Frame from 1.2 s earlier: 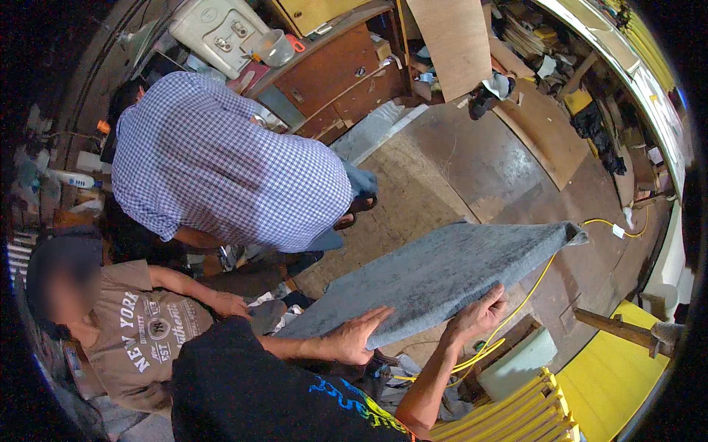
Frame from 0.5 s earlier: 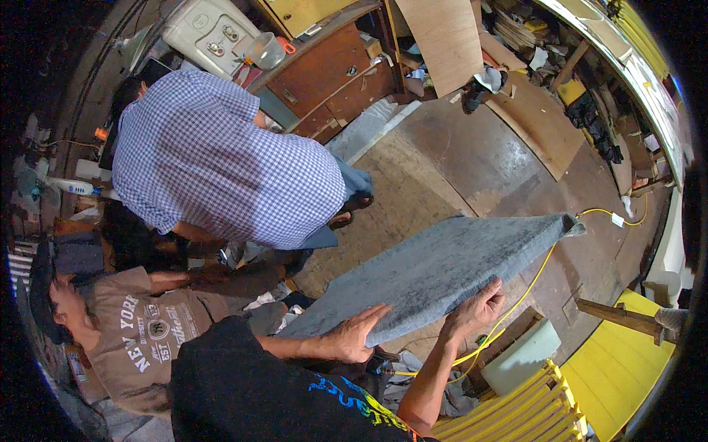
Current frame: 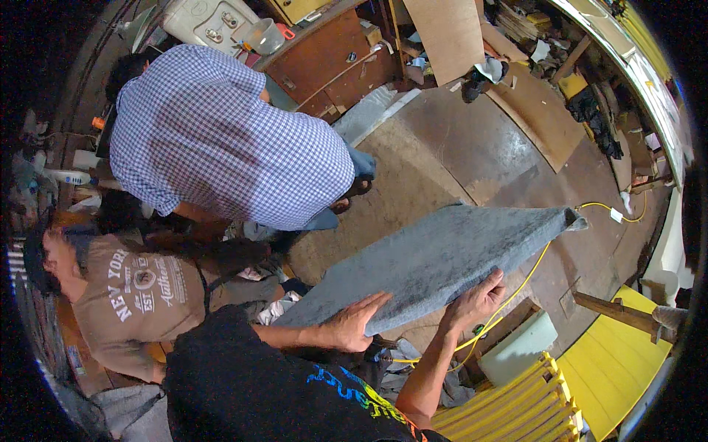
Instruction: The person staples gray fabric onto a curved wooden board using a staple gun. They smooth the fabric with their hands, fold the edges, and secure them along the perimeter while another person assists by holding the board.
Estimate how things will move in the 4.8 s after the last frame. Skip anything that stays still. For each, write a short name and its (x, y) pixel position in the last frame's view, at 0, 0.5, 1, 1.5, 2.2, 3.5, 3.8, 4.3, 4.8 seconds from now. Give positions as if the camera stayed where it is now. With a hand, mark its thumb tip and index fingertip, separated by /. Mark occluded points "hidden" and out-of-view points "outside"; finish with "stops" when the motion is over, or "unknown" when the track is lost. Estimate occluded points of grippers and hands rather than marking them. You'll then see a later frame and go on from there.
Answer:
wooden board covered in gray fabric: (416, 263) (415, 259) (402, 258) (356, 272) (353, 281) (433, 250) (436, 245) (432, 259) (413, 233)
left hand: (370, 335)/(387, 294) (392, 242)/(386, 220) (364, 235)/(363, 238) (262, 175)/(256, 173) (266, 167)/(262, 158) (407, 263)/(431, 243) (450, 250)/(473, 225) (480, 269)/(507, 251) (388, 212)/(404, 223)
right hand: (499, 272)/(484, 281) (494, 270)/(484, 277) (488, 266)/(483, 273) (488, 263)/(487, 272) (487, 278)/(487, 281) (485, 255)/(468, 264) (491, 249)/(472, 246) (468, 277)/(448, 273) (460, 224)/(432, 231)

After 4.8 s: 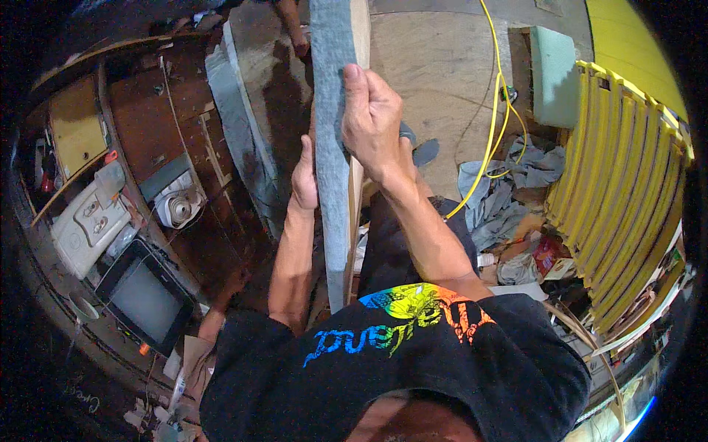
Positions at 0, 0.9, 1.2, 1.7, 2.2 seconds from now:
wooden board covered in gray fabric: (336, 122) (323, 142) (322, 145) (322, 148) (325, 151)
left hand: (300, 135)/(327, 117) (308, 105)/(305, 60) (276, 153)/(322, 138) (317, 143)/(285, 99) (291, 159)/(292, 120)
right hand: (349, 69)/(344, 101) (326, 89)/(325, 114) (323, 89)/(321, 111) (319, 91)/(318, 113) (319, 94)/(316, 111)

